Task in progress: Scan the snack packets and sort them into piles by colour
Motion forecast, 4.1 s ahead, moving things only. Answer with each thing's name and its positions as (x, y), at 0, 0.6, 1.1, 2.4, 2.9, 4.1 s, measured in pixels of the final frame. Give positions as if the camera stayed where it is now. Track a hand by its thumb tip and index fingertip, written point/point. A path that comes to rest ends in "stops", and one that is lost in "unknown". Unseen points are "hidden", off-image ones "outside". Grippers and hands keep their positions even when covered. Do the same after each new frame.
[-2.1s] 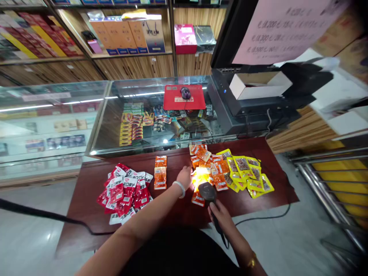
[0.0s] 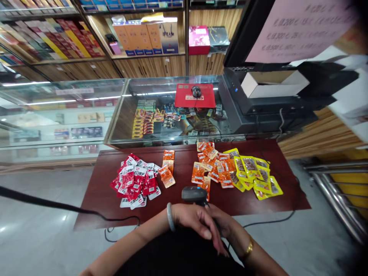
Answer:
black barcode scanner: (197, 196) (209, 196) (224, 192) (187, 196) (200, 204) (188, 203)
orange snack packet: (198, 173) (198, 173) (198, 173) (176, 182) (159, 184) (158, 187)
orange snack packet: (205, 186) (205, 186) (205, 186) (205, 186) (205, 186) (179, 187)
left hand: (208, 238)/(218, 254) (217, 236)/(233, 253) (210, 207)/(218, 221) (174, 188)/(172, 187) (161, 187)/(154, 175) (176, 190)/(175, 182)
right hand: (203, 208)/(194, 210) (216, 207)/(205, 208) (231, 201)/(220, 204) (185, 213)/(185, 201) (199, 219)/(200, 208) (191, 220)/(189, 208)

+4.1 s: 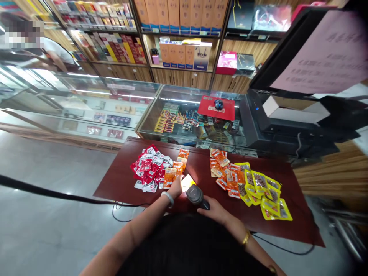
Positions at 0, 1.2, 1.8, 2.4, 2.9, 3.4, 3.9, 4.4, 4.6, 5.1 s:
black barcode scanner: (196, 196) (222, 186) (225, 180) (213, 177) (222, 180) (222, 182) (204, 179) (214, 187) (218, 188) (220, 191)
orange snack packet: (187, 183) (171, 173) stops
orange snack packet: hidden (222, 156) (213, 175) (188, 152) (191, 152) stops
orange snack packet: hidden hidden (213, 159) (213, 159) (213, 159) (210, 160) (183, 154) (186, 157) stops
left hand: (185, 185)/(185, 178) (218, 158)/(224, 153) (209, 172)/(208, 168) (187, 159)/(183, 153) (214, 160)/(208, 154) (209, 158)/(207, 158) (188, 160)/(186, 158) (197, 163)/(194, 155) (213, 170)/(209, 163) (214, 169)/(209, 166)
right hand: (197, 211)/(196, 202) (220, 195)/(219, 189) (223, 189)/(222, 186) (211, 186)/(211, 182) (220, 189)/(220, 185) (220, 190)/(219, 186) (203, 189)/(202, 179) (212, 196)/(212, 189) (215, 198)/(216, 192) (217, 200)/(217, 195)

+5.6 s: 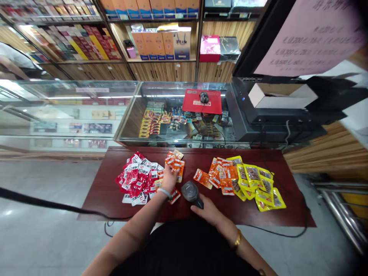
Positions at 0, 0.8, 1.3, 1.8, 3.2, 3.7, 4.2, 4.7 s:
black barcode scanner: (191, 193) (207, 198) (200, 192) (195, 193) (205, 189) (194, 192) (221, 198) (233, 201)
orange snack packet: (178, 169) (169, 170) (169, 170) hidden hidden hidden hidden hidden
orange snack packet: (202, 179) (202, 179) (188, 182) (168, 178) (163, 187) hidden hidden hidden
orange snack packet: hidden hidden (215, 180) (215, 180) (193, 185) (173, 180) (169, 179) (169, 179)
left hand: (177, 169)/(173, 167) (202, 180)/(202, 170) (183, 187)/(182, 180) (170, 180)/(168, 171) (192, 189)/(189, 189) (169, 189)/(164, 184) (212, 190)/(213, 192) (230, 189)/(226, 190)
right hand: (191, 208)/(191, 197) (205, 212)/(205, 201) (199, 206)/(200, 196) (194, 207)/(195, 197) (205, 201)/(204, 192) (195, 206)/(194, 196) (220, 211)/(219, 202) (232, 213)/(230, 205)

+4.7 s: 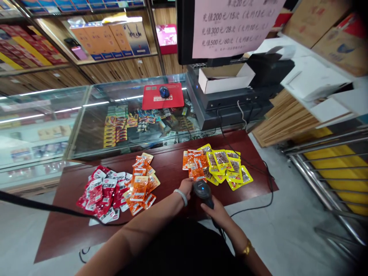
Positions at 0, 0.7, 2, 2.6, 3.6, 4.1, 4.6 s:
black barcode scanner: (202, 192) (161, 197) (202, 185) (176, 185) (196, 186) (193, 183) (168, 187)
orange snack packet: (197, 176) (155, 191) (156, 183) (156, 183) hidden hidden hidden
orange snack packet: hidden (188, 173) (196, 167) (169, 178) (153, 181) (153, 181) hidden
orange snack packet: (186, 160) (186, 160) (186, 160) (186, 160) (185, 159) (181, 167) (161, 178)
left hand: (201, 180)/(198, 182) (159, 199)/(157, 204) (197, 169)/(196, 164) (174, 188)/(172, 186) (186, 167)/(181, 163) (181, 170)/(179, 173) (159, 186)/(158, 192)
right hand: (201, 204)/(202, 195) (162, 213)/(161, 201) (200, 196)/(200, 190) (176, 197)/(177, 189) (194, 198)/(195, 189) (192, 195)/(192, 188) (168, 200)/(169, 191)

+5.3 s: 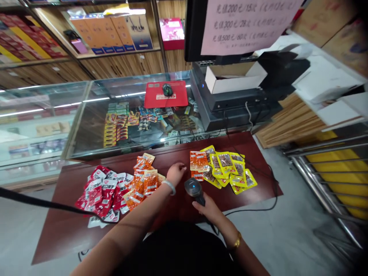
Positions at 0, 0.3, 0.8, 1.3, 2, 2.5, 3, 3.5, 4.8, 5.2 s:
black barcode scanner: (194, 189) (192, 189) (189, 188) (171, 196) (201, 193) (206, 188) (198, 187) (174, 190) (197, 184) (179, 192)
orange snack packet: (198, 160) (199, 160) (176, 169) (153, 175) (163, 170) (163, 170) (163, 170) hidden hidden hidden
orange snack packet: hidden hidden (200, 163) (200, 163) (200, 162) (204, 162) (185, 167) (162, 171) (158, 170) (158, 170)
orange snack packet: (197, 175) (197, 175) (197, 175) (197, 175) (197, 175) (197, 175) (197, 175) (197, 175) (186, 173) (169, 182)
left hand: (185, 168)/(184, 166) (196, 162)/(193, 161) (176, 169)/(174, 171) (149, 179)/(149, 180) (196, 163)/(195, 161) (201, 159)/(199, 158) (181, 162)/(180, 165) (155, 168)/(155, 171) (186, 180)/(182, 175) (171, 188)/(166, 184)

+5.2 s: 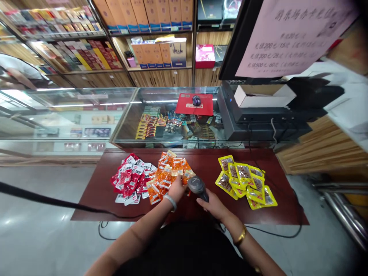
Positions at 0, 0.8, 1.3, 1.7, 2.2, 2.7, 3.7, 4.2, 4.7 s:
black barcode scanner: (197, 187) (198, 196) (234, 195) (246, 197) (261, 189) (264, 186) (265, 183) (231, 180) (236, 181)
orange snack packet: (187, 178) (166, 171) (169, 170) stops
yellow snack packet: (244, 174) (244, 174) (244, 174) (244, 174) (245, 168) (247, 168) (244, 167) (212, 168) (195, 166)
left hand: (188, 184)/(184, 179) (167, 172)/(162, 167) (234, 175)/(230, 180) (241, 177)/(239, 179) (245, 175)/(236, 168) (240, 173)/(236, 167) (243, 174)/(242, 172) (213, 174)/(210, 174) (214, 165)/(211, 162)
right hand: (196, 200)/(197, 192) (195, 210)/(198, 202) (234, 207)/(232, 198) (245, 207)/(242, 200) (259, 198)/(256, 197) (262, 194)/(258, 192) (263, 187)/(258, 188) (229, 188)/(228, 188) unknown

